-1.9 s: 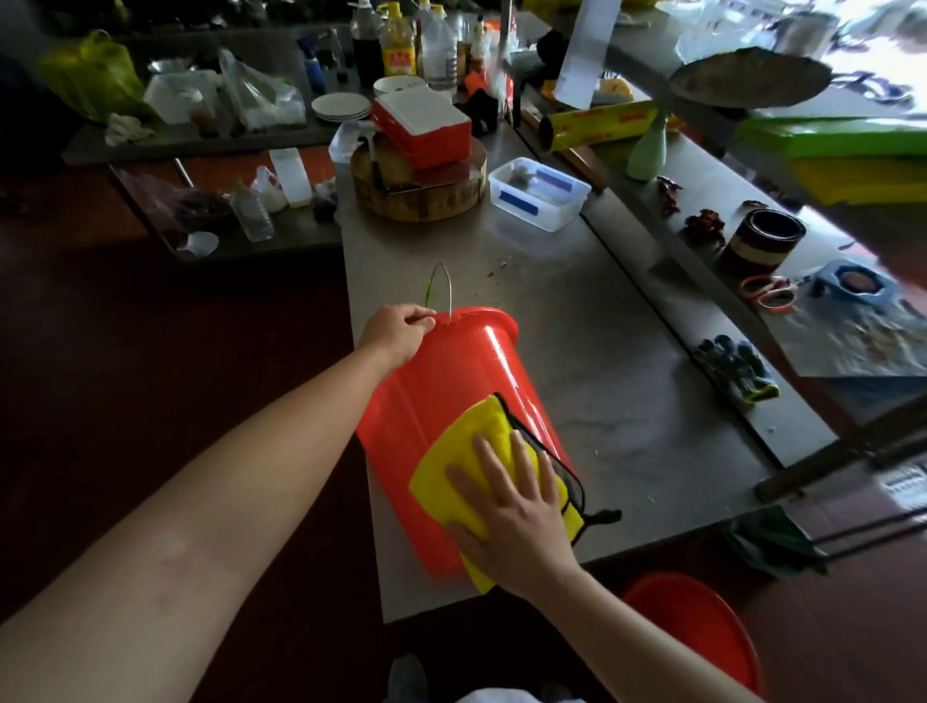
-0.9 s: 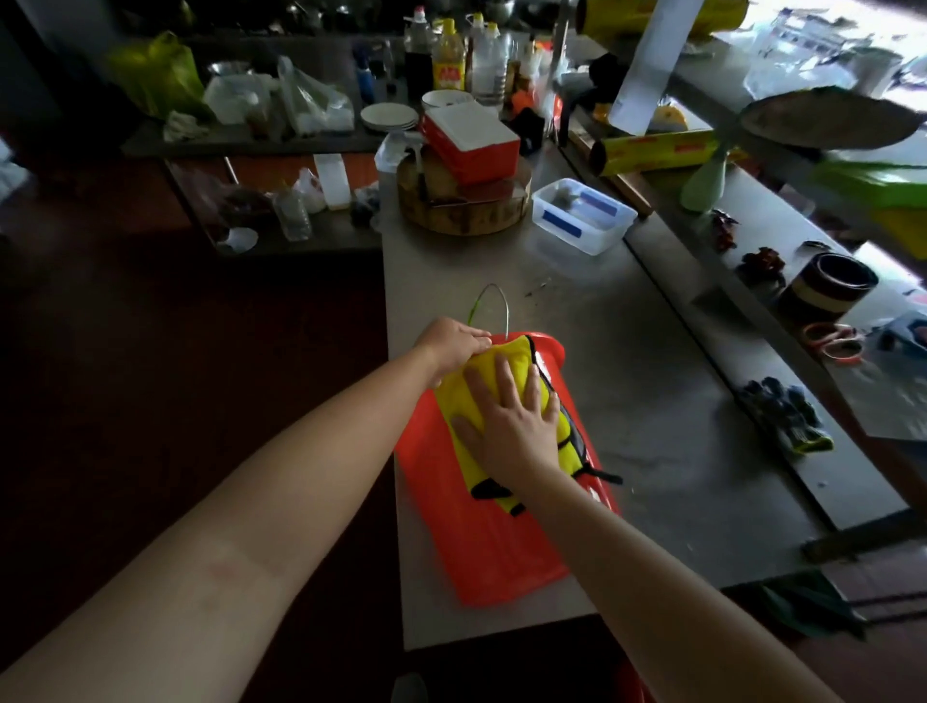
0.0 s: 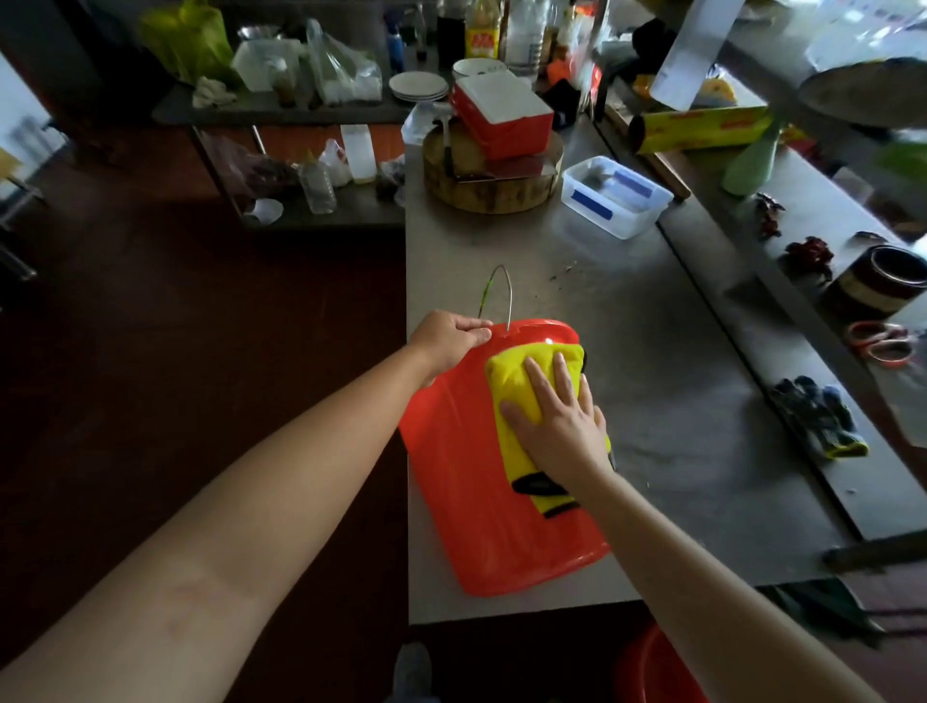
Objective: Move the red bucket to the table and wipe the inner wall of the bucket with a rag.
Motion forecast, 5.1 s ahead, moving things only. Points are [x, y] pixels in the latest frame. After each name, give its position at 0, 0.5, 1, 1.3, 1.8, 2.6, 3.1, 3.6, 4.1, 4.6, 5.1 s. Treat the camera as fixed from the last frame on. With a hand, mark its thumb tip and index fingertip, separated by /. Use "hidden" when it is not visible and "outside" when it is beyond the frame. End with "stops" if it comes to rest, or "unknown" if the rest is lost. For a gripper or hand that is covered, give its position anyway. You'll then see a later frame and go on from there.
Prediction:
red plastic bucket with wire handle: [495, 457] [482, 460] [478, 462] [469, 466] [464, 468] [467, 470] [464, 473] [472, 478] [488, 456] [601, 521] [613, 526]
yellow rag with black trim: [545, 423] [546, 486] [539, 535] [512, 452] [528, 505] [506, 422] [523, 440] [577, 517] [597, 489] [611, 415] [615, 418]
left hand: [489, 334]/[489, 326] [448, 345]/[453, 321] [488, 329]/[490, 325] [476, 329]/[476, 326] [471, 333]/[473, 329] [456, 339]/[465, 324] [499, 588]/[461, 484] [517, 625]/[436, 513] [535, 580]/[460, 477] [530, 418]/[505, 435] [588, 532]/[540, 456]
right hand: [505, 403]/[531, 360] [510, 476]/[532, 420] [505, 540]/[525, 474] [467, 432]/[494, 380] [497, 496]/[519, 436] [467, 400]/[494, 355] [490, 426]/[511, 374] [548, 497]/[555, 441] [587, 457]/[581, 422] [573, 415]/[569, 367] [569, 414]/[568, 372]

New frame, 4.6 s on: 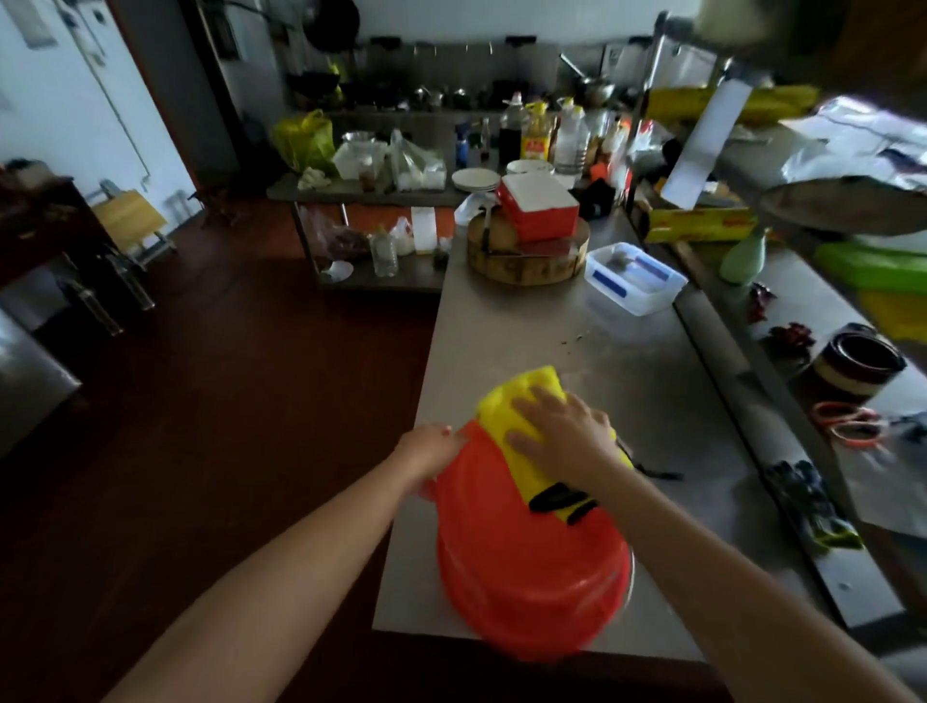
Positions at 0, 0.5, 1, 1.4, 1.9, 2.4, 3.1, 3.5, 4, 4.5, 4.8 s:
red plastic bucket with wire handle: [529, 529] [533, 532] [530, 513] [529, 495] stops
yellow rag with black trim: [547, 439] [557, 446] [527, 444] [573, 437] [543, 436] [590, 452] [598, 456] [557, 465] [551, 479] [571, 488] [550, 493]
left hand: [478, 432]/[463, 448] [507, 529]/[486, 467] [503, 552]/[475, 454] [505, 533]/[477, 447] [508, 533]/[477, 443] [510, 534]/[475, 447] [511, 533]/[475, 448] [511, 534]/[475, 453] [507, 521]/[475, 455] [512, 533]/[476, 451] [514, 533]/[476, 448]
right hand: [512, 432]/[520, 397] [515, 435]/[526, 405] [474, 442]/[489, 410] [531, 424]/[548, 399] [488, 425]/[503, 402] [538, 439]/[551, 418] [548, 454]/[558, 432] [511, 465]/[519, 438] [494, 486]/[502, 458] [527, 506]/[530, 482] [500, 486]/[500, 457]

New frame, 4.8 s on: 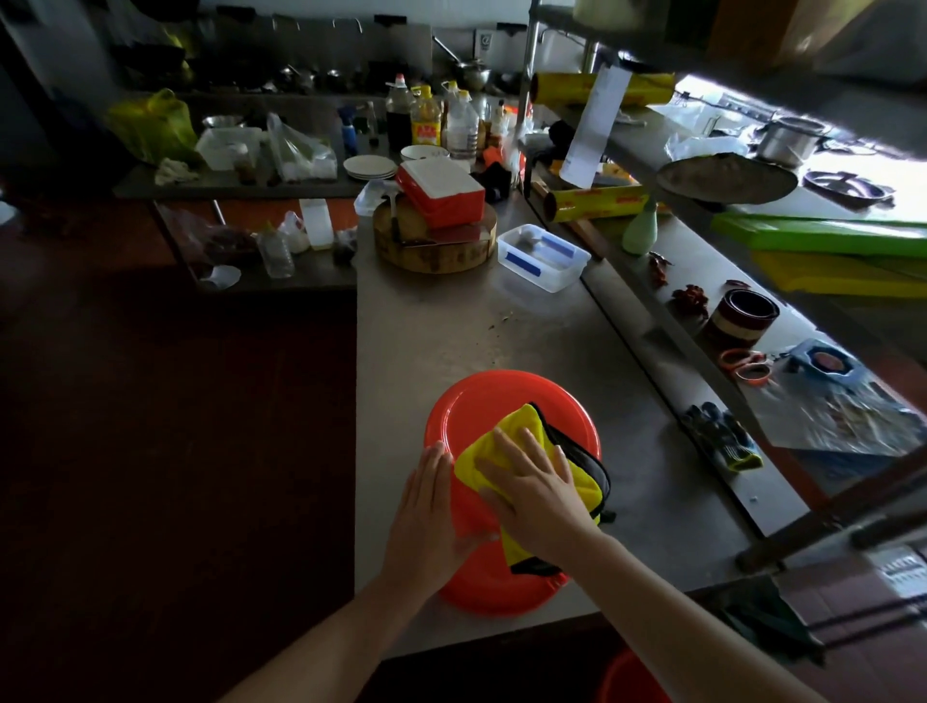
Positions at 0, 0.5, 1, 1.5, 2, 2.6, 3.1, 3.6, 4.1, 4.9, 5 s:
yellow rag with black trim: [533, 483] [524, 433] [536, 475] [538, 421] [548, 470] [548, 419] [558, 474] [568, 438] [579, 493] [529, 411] [522, 408]
right hand: [484, 487]/[475, 457] [460, 415]/[460, 390] [481, 479]/[476, 448] [478, 402]/[479, 381] [496, 478]/[494, 441] [492, 402]/[493, 380] [513, 480]/[508, 445] [526, 415]/[526, 393] [555, 483]/[554, 458] [478, 407]/[470, 391] [469, 405]/[464, 392]

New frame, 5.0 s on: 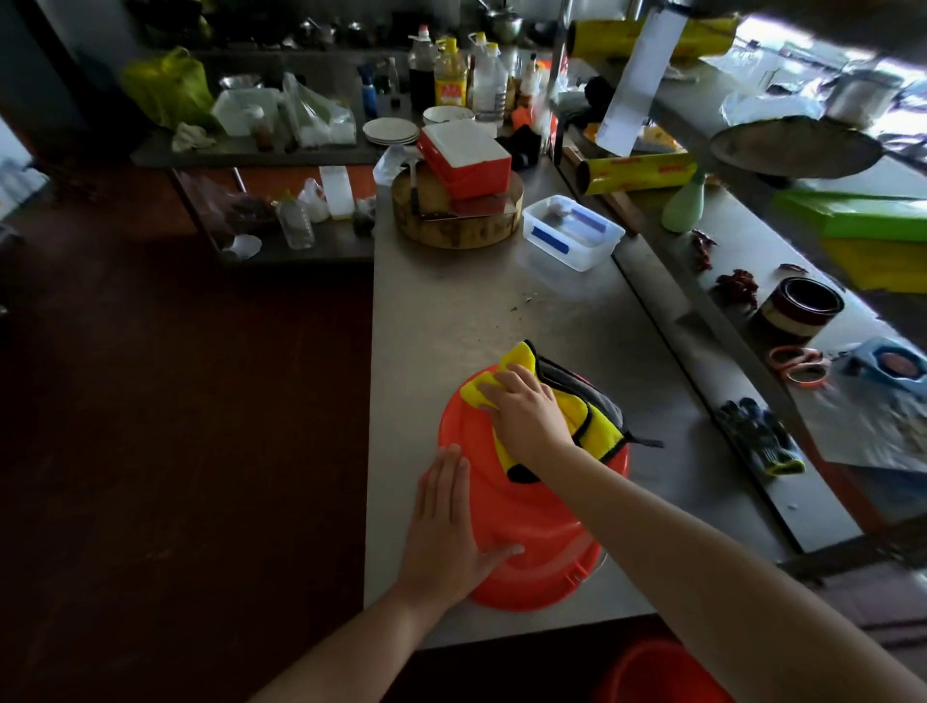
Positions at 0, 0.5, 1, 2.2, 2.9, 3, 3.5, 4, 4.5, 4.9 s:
yellow rag with black trim: [543, 412] [609, 438] [609, 507] [541, 420] [590, 416] [603, 423] [609, 473] [608, 529] [577, 544] [536, 527]
left hand: [523, 543]/[462, 456] [527, 544]/[464, 453] [526, 546]/[462, 457] [526, 544]/[464, 453] [528, 543]/[466, 453] [529, 544]/[467, 452] [529, 544]/[464, 453] [527, 545]/[465, 454] [505, 534]/[458, 449] [447, 476]/[441, 432]
right hand: [485, 406]/[480, 391] [583, 421]/[568, 405] [593, 509]/[575, 484] [500, 398]/[480, 375] [553, 376]/[555, 363] [568, 383]/[569, 368] [606, 437]/[607, 410] [599, 517]/[603, 482] [555, 550]/[547, 516] [503, 530]/[487, 486]

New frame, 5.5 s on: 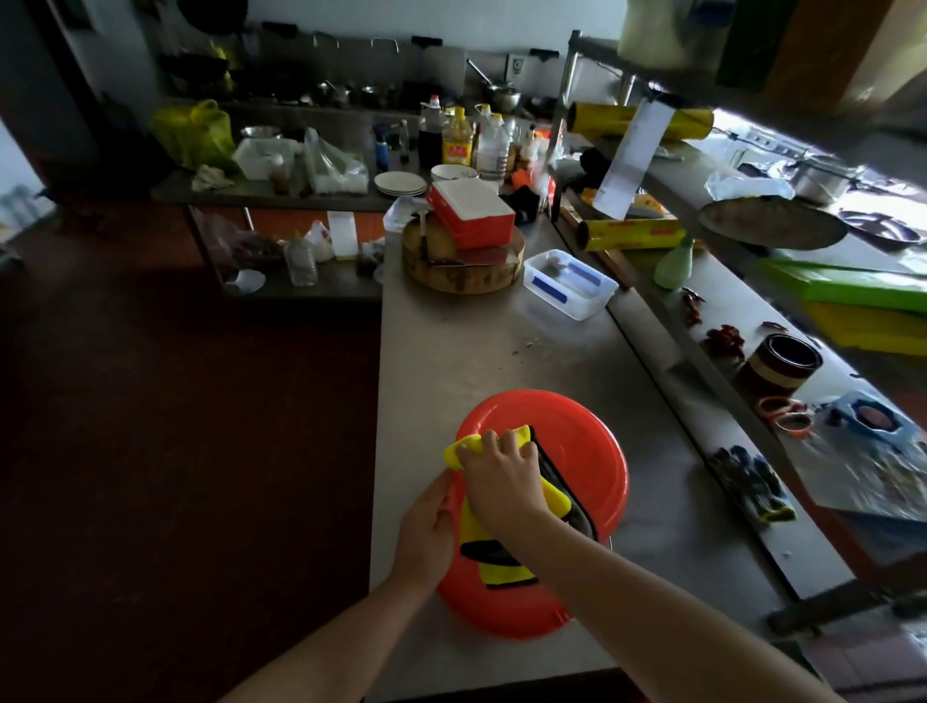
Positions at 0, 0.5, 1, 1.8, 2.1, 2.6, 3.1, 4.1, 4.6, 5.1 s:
yellow rag with black trim: [511, 506] [524, 449] [584, 448] [593, 478] [602, 483] [667, 488] [748, 543] [690, 585] [718, 609] [704, 617]
left hand: [450, 498]/[463, 463] [451, 486]/[463, 456] [494, 483]/[497, 464] [569, 419]/[544, 403] [582, 439]/[581, 430] [651, 444]/[654, 420] [722, 510]/[722, 490] [704, 633]/[695, 595] [697, 515]/[687, 497] [572, 424]/[546, 382]
right hand: [477, 468]/[468, 444] [508, 404]/[500, 390] [574, 404]/[561, 389] [637, 446]/[617, 439] [645, 446]/[638, 423] [710, 458]/[720, 457] [804, 529]/[798, 512] [766, 604]/[742, 591] [739, 550]/[705, 528] [608, 421]/[599, 400]

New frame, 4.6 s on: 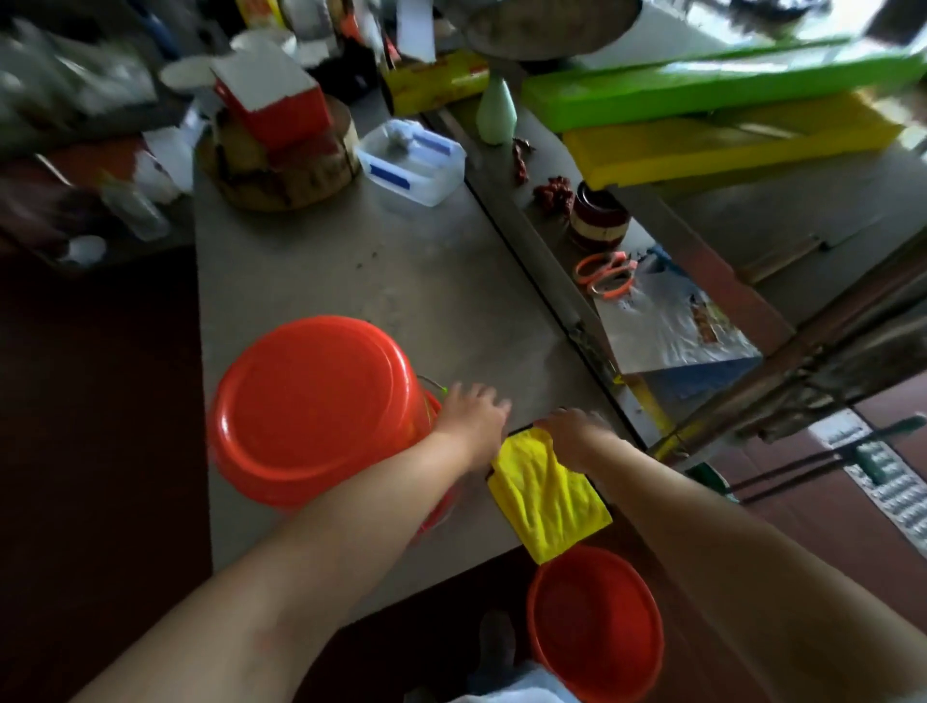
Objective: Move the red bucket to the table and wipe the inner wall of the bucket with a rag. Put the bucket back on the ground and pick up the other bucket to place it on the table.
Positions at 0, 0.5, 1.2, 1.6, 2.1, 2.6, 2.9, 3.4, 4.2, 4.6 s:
red plastic bucket with wire handle: [330, 420] [330, 420] [319, 512] [313, 534] [320, 573] [342, 592] [354, 595] [346, 602] [332, 655] outside
left hand: [502, 416]/[499, 396] [322, 367]/[288, 322] [251, 507]/[167, 449] [237, 554]/[147, 484] [152, 676]/[153, 646] [243, 679]/[208, 644] [335, 667]/[262, 606] [304, 633]/[228, 558] [206, 568]/[186, 530] [165, 670]/[89, 644]
right hand: [558, 434]/[532, 417] [364, 350]/[367, 322] [303, 492]/[333, 376] [295, 520]/[348, 419] [327, 555]/[373, 533] [337, 629]/[356, 541] [346, 671]/[361, 548] [335, 586]/[322, 478] [322, 636]/[312, 548] outside/[306, 700]

